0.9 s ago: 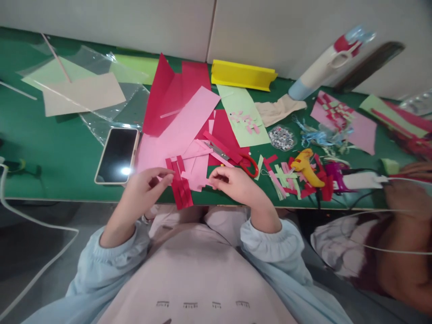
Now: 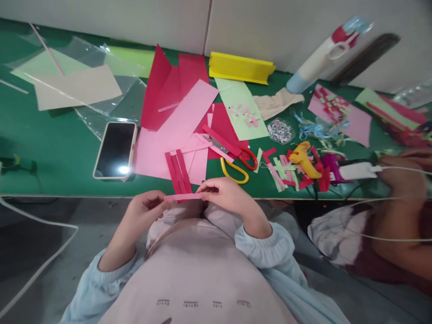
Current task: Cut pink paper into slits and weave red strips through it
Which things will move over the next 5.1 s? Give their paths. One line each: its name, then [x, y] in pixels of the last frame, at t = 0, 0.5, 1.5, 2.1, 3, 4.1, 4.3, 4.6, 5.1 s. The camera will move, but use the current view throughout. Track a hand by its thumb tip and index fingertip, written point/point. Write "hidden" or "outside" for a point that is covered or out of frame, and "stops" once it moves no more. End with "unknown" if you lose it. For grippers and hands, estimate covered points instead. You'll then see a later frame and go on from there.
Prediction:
pink paper strip: [185, 196] [189, 199] [189, 186] [179, 190] [202, 208] [196, 196] [196, 197] [194, 199] [193, 195]
left hand: [173, 199]/[168, 208] [169, 195]/[170, 196] [171, 180]/[172, 182] [167, 194]/[165, 200] [178, 204]/[181, 198] [176, 200]/[177, 198] stops
right hand: [198, 195]/[197, 198] [193, 164]/[187, 166] [183, 157]/[179, 156] [188, 192]/[180, 191] [210, 207]/[206, 208] [205, 192]/[201, 195] [205, 193]/[200, 195] [205, 194]/[199, 196] [202, 191]/[199, 194]

